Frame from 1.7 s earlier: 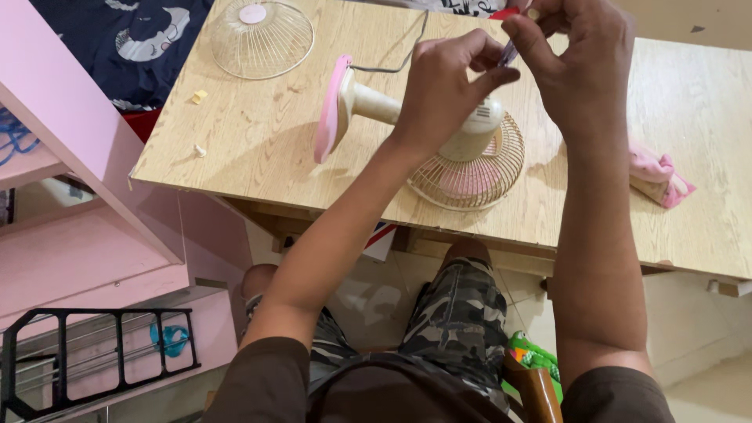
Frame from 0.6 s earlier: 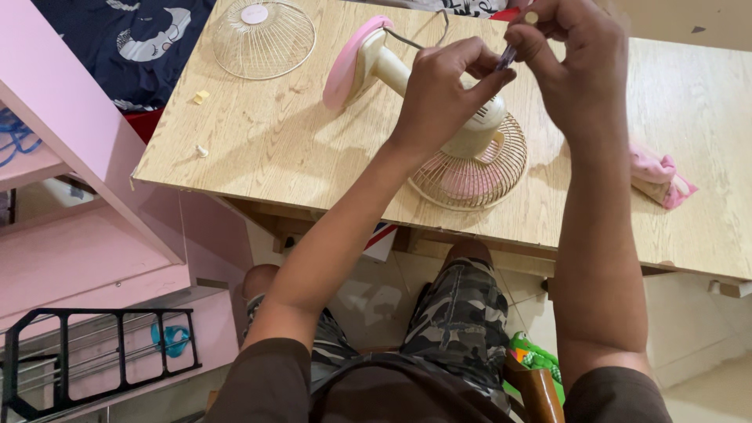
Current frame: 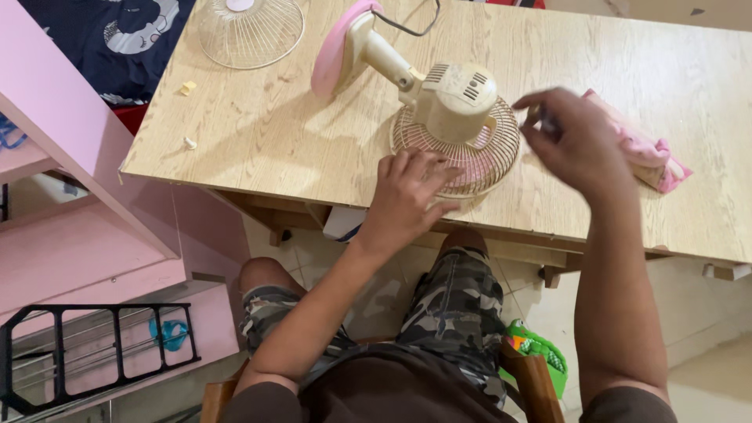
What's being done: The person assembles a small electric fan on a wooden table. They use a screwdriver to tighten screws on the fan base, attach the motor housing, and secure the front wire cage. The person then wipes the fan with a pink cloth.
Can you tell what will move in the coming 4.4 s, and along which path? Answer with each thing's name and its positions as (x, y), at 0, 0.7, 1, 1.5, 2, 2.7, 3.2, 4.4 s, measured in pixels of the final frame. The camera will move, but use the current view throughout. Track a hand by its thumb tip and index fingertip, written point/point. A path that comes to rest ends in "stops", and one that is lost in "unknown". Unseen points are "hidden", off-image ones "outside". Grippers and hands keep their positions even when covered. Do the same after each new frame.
pink and cream electric fan: (432, 106) (431, 103) (427, 88) (423, 88) (420, 87) (420, 107) (422, 97) (442, 97)
blue screwdriver: (543, 120) (521, 163) hidden hidden hidden (546, 65) (543, 50) (569, 38)
left hand: (454, 207)/(457, 169) (431, 173)/(449, 152) (417, 133)/(437, 115) unknown
right hand: (531, 127)/(522, 107) (505, 171)/(503, 124) (517, 144)/(519, 116) unknown

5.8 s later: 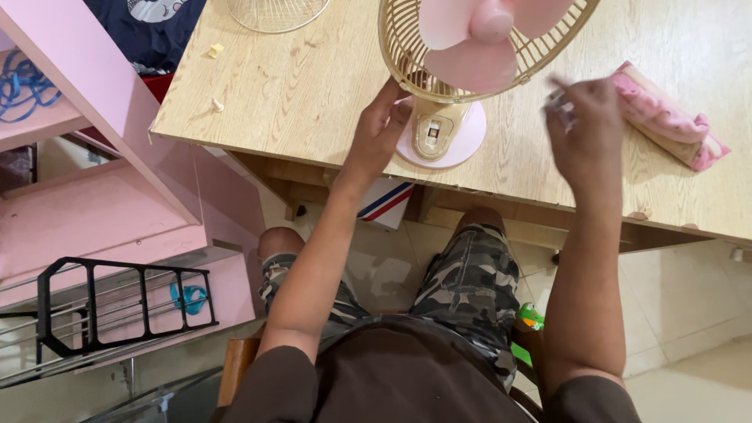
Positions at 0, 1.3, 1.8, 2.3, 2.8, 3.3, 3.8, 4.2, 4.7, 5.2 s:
pink and cream electric fan: (470, 59) (473, 44) stops
white front wire cage: (277, 6) (277, 6) (277, 6) outside (297, 18) (276, 60) (311, 164) (402, 206) (505, 102) (523, 24)
blue screwdriver: (560, 106) (520, 154) stops
left hand: (413, 105)/(407, 63) (411, 169)/(405, 128) (307, 98)/(290, 62) (283, 32)/outside (287, 56)/(271, 21) (274, 110)/(244, 60) (280, 202)/(280, 174) (336, 209)/(302, 154) (412, 154)/(368, 74) (460, 95)/outside
right hand: (552, 105)/(548, 84) (468, 164)/(469, 144) (335, 110)/(327, 89) (310, 31)/outside (309, 50)/(334, 26) (318, 97)/(337, 62) (365, 198)/(385, 158) (454, 250)/(479, 208) (564, 172)/(617, 106) (540, 99)/(629, 22)

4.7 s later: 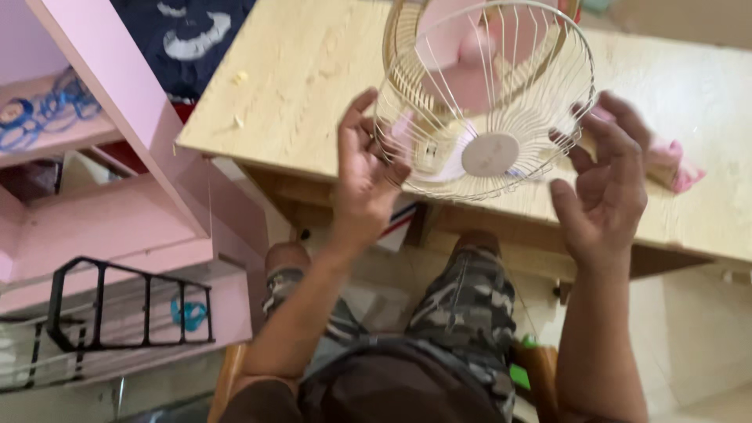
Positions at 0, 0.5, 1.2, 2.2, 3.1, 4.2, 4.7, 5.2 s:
white front wire cage: (488, 115) (500, 57) (488, 51) (485, 53) (477, 65) (483, 60) (485, 67) (479, 67)
left hand: (411, 163)/(374, 98) (452, 115)/(395, 36) (447, 114)/(388, 41) (473, 103)/outside (463, 109)/(386, 17) (422, 116)/(387, 39) (428, 115)/(388, 44) (422, 105)/(389, 44)
right hand: (544, 178)/(584, 123) (520, 119)/(590, 59) (501, 104)/(570, 46) (492, 120)/(563, 53) (576, 38)/(561, 29) (500, 120)/(568, 54) (489, 116)/(569, 61) (487, 124)/(560, 58)

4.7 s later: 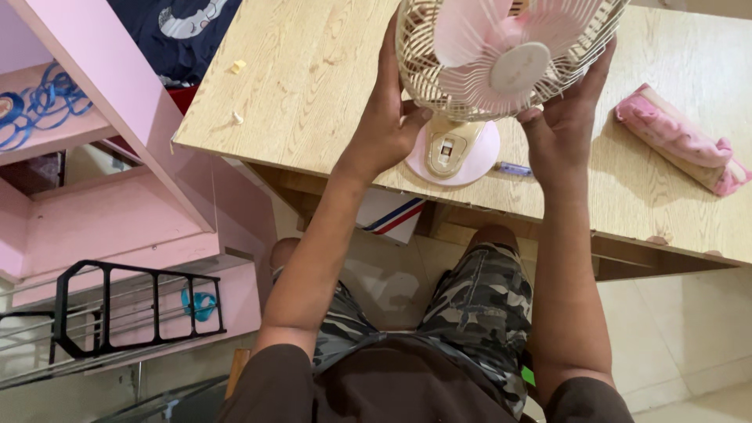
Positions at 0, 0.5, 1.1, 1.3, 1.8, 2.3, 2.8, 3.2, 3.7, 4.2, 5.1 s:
pink and cream electric fan: (488, 59) (482, 64) (487, 68) (487, 72) (486, 74) (494, 65) (491, 71) (495, 85) (484, 97) (479, 99) (476, 99)
white front wire cage: (512, 53) (506, 55) (507, 66) (507, 74) (508, 76) (524, 55) (511, 69) (503, 107) (493, 138) (488, 139) (487, 141)
left hand: (441, 107)/(396, 22) (435, 98)/(397, 22) (428, 98)/(395, 31) (429, 111)/(392, 39) (449, 112)/(390, 23) (471, 123)/(431, 40) (462, 131)/(430, 56) (448, 151)/(421, 77) (441, 171)/(419, 102) (431, 178)/(405, 91) (243, 119)/(235, 103)
right hand: (513, 110)/(613, 42) (510, 121)/(604, 39) (509, 127)/(614, 56) (511, 139)/(618, 77) (513, 128)/(618, 63) (528, 115)/(627, 49) (521, 132)/(621, 58) (516, 150)/(618, 82) (504, 171)/(607, 111) (500, 169)/(591, 122) (282, 126)/(276, 115)

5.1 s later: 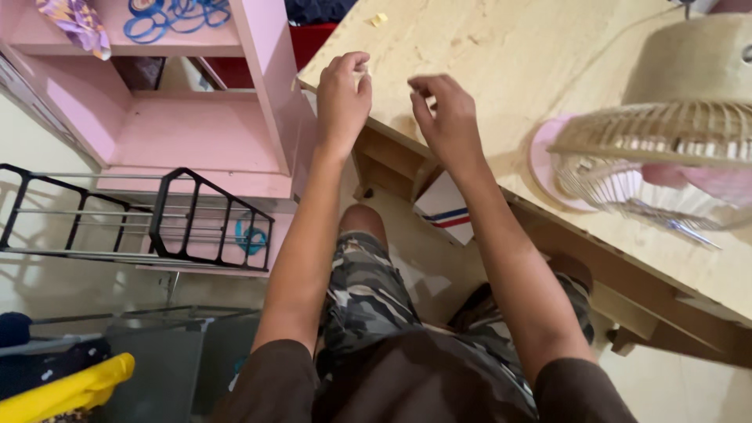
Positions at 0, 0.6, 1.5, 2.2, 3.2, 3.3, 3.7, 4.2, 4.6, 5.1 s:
pink and cream electric fan: (670, 127) (670, 127) (670, 127) (670, 127) (663, 134) stops
small yellow plastic switch cap: (377, 20) (387, 23) (481, 170) hidden hidden hidden hidden hidden hidden hidden
small white plastic knob: (367, 68) (367, 68) (367, 68) (367, 68) (367, 68) (367, 68) (367, 68) (367, 68) (369, 69) (383, 68)
left hand: (368, 74)/(366, 55) (382, 26)/(387, 16) (475, 166)/(479, 156) (558, 185)/(572, 169) (559, 174)/(561, 134) (558, 177)/(562, 138) (521, 166)/(525, 153) (358, 93)/(354, 79) (367, 85)/(364, 70) (381, 64)/(384, 57)
right hand: (414, 95)/(413, 81) (393, 31)/(395, 27) (486, 170)/(489, 162) (577, 192)/(591, 186) (582, 181)/(619, 150) (581, 180)/(620, 148) (565, 210)/(573, 201) (409, 116)/(407, 102) (374, 74)/(375, 61) (391, 73)/(395, 72)

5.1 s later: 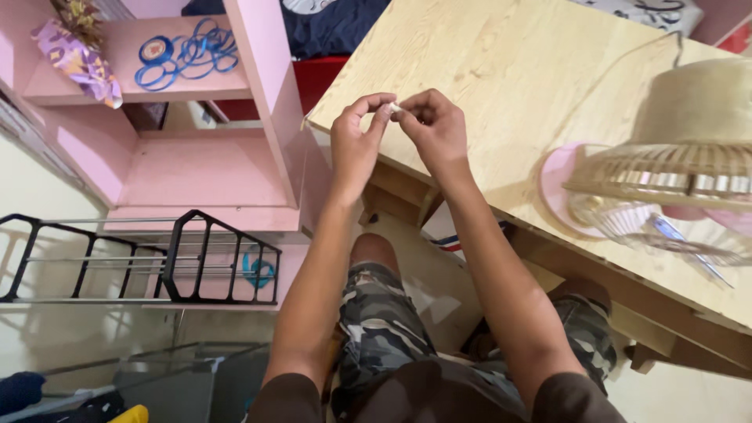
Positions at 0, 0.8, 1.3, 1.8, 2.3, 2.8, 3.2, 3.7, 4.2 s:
pink and cream electric fan: (681, 170) (681, 170) (685, 159) (669, 157) (669, 156) (686, 154) (715, 151) stops
blue screwdriver: (689, 247) (689, 247) (689, 247) (689, 247) (689, 247) (689, 247) (689, 247) (705, 240) outside
small white plastic knob: (394, 109) outside outside (744, 77) (740, 81) (751, 79) outside stops
left hand: (392, 105)/(394, 98) outside (713, 110)/(734, 47) (699, 68)/(729, 48) (690, 73)/(722, 56) (704, 73)/(732, 52) (643, 69)/(659, 40) (559, 252)/(580, 250) (714, 239)/(735, 197)
right hand: (401, 112)/(405, 110) outside (749, 79)/outside (721, 87)/(734, 78) (717, 90)/(729, 85) (735, 104)/(744, 79) outside (720, 269)/(733, 252) (741, 235)/(747, 232)

